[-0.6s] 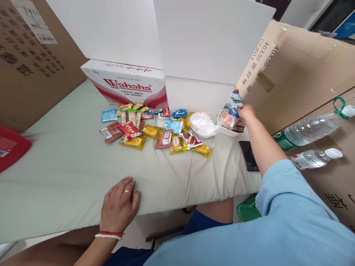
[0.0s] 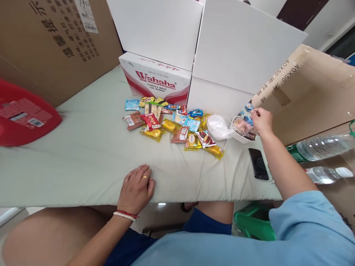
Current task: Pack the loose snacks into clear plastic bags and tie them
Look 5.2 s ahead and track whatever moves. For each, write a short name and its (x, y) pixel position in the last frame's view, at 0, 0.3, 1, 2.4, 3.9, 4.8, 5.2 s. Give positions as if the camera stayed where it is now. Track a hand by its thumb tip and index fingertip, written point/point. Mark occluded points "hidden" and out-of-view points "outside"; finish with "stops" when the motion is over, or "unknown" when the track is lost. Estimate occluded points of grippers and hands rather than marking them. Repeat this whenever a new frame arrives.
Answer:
clear plastic bag: hidden (224, 127) (208, 156) (197, 210) (186, 185) (192, 184) (194, 185)
bunch of white plastic bags: (219, 126) (218, 128) (208, 134) (224, 122) (220, 130) stops
left hand: (151, 178)/(154, 172) (151, 179)/(154, 171) (145, 185)/(149, 185) (217, 116)/(211, 117) (179, 196)/(170, 187) (185, 202)/(186, 203) (186, 211)/(184, 196)
right hand: (251, 114)/(248, 115) (227, 122)/(226, 120) (215, 161)/(220, 159) (202, 208)/(204, 206) (190, 200)/(193, 191) (189, 206)/(193, 193) (194, 203)/(196, 201)

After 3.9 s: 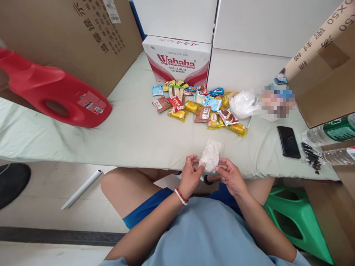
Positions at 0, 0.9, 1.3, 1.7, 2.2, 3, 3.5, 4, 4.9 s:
clear plastic bag: (210, 155) (216, 155) (218, 155) (217, 165) (218, 175) (220, 179) (215, 172) (210, 175) (209, 170)
left hand: (205, 163)/(197, 157) (210, 168)/(211, 170) (212, 174)/(210, 163) (211, 170)/(211, 171) (208, 171)/(208, 176) (214, 172)/(211, 167) (193, 156)/(192, 157) (200, 170)/(205, 154) (188, 154)/(186, 148)
right hand: (215, 166)/(217, 161) (215, 170)/(217, 162) (219, 168)/(221, 168) (229, 167)/(227, 162) (215, 184)/(219, 167) (225, 176)/(228, 178) (238, 163)/(242, 168) (230, 161)/(234, 164) (228, 162)/(234, 164)

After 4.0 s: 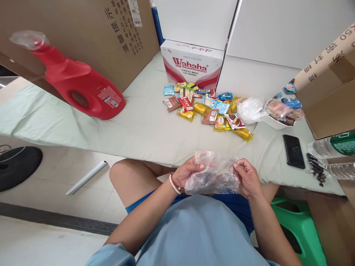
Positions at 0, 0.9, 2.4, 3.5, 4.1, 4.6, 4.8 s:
clear plastic bag: (214, 174) (213, 170) (208, 154) (202, 152) (200, 149) (193, 146) (195, 146)
left hand: (206, 168)/(210, 154) (194, 152)/(192, 147) (211, 161)/(213, 165) (180, 132)/(179, 135) (187, 152)/(191, 142) (176, 145)/(180, 136) (176, 146)/(179, 136)
right hand: (234, 163)/(237, 167) (232, 165)/(237, 167) (246, 150)/(239, 153) (225, 140)/(233, 133) (228, 150)/(228, 145) (210, 168)/(203, 154) (223, 155)/(222, 141)

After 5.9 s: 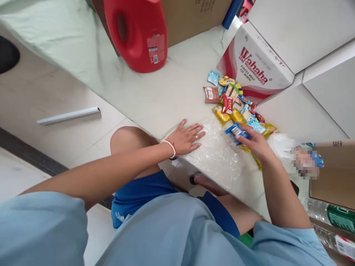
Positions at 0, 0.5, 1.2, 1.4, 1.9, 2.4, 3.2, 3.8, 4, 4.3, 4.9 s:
clear plastic bag: (216, 155) (216, 155) (216, 155) (216, 155) (216, 155) (216, 155) (216, 155) (216, 155) (216, 155) (208, 158) (217, 157)
dark blue snack packet: (237, 134) (216, 151) (213, 154) stops
brown and black snack packet: hidden hidden hidden hidden (222, 100) (240, 137) (215, 152) (222, 158) stops
red snack packet: (227, 104) (227, 104) (224, 102) (229, 115) (237, 118) (244, 121) stops
green-edged cracker packet: (232, 94) (232, 94) (238, 98) (239, 99) (244, 102) stops
right hand: (236, 136)/(237, 129) (215, 155)/(216, 143) (219, 104)/(219, 96) (224, 102)/(224, 98) (221, 105)/(223, 96) (244, 134)/(240, 129) (210, 158)/(213, 144) (220, 167)/(227, 153) (228, 189)/(228, 180) (216, 187)/(210, 179) (238, 167)/(232, 172)

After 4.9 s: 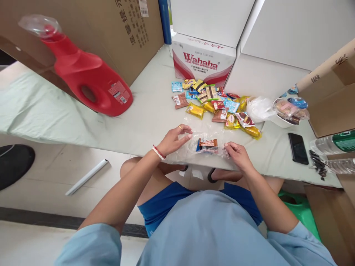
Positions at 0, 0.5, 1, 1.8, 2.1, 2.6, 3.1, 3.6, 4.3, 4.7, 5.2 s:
clear plastic bag: (204, 146) (205, 142) (208, 143) (211, 144) (215, 146) (206, 144) (203, 144) (201, 145) (213, 146) stops
dark blue snack packet: (200, 146) (200, 146) (200, 146) (208, 149) (208, 150) (208, 150) hidden hidden hidden hidden hidden
brown and black snack packet: (209, 144) (209, 144) (209, 144) (211, 144) (211, 144) (205, 143) (200, 143) (200, 144) (208, 145) stops
left hand: (192, 139)/(192, 134) (182, 154)/(186, 155) (189, 129)/(186, 137) (205, 146)/(209, 143) (204, 147)/(209, 143) (204, 147)/(207, 145) (191, 134)/(190, 131) unknown
right hand: (224, 145)/(224, 151) (226, 147)/(224, 149) (232, 140)/(230, 140) (217, 135)/(213, 133) (209, 133)/(206, 126) (207, 138)/(206, 141) (205, 150)/(197, 144) (205, 152)/(196, 145) (223, 140)/(218, 137) (221, 146)/(220, 140) (230, 143)/(227, 142)

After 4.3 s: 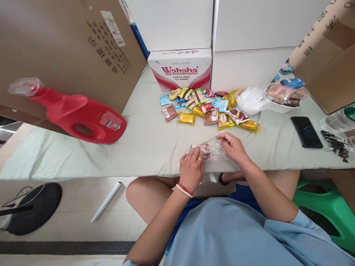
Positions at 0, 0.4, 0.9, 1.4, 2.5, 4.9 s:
clear plastic bag: (210, 151) (210, 151) (210, 151) (208, 152) (198, 151) (278, 87)
left hand: (201, 160)/(205, 152) (202, 161)/(206, 152) (205, 159)/(205, 153) (207, 155)/(206, 152) (191, 152)/(190, 150) (188, 156)/(189, 152)
right hand: (217, 143)/(212, 141) (218, 149)/(217, 143) (225, 145)/(222, 144) (225, 157)/(220, 159) (206, 149)/(200, 148) (273, 80)/(274, 79)

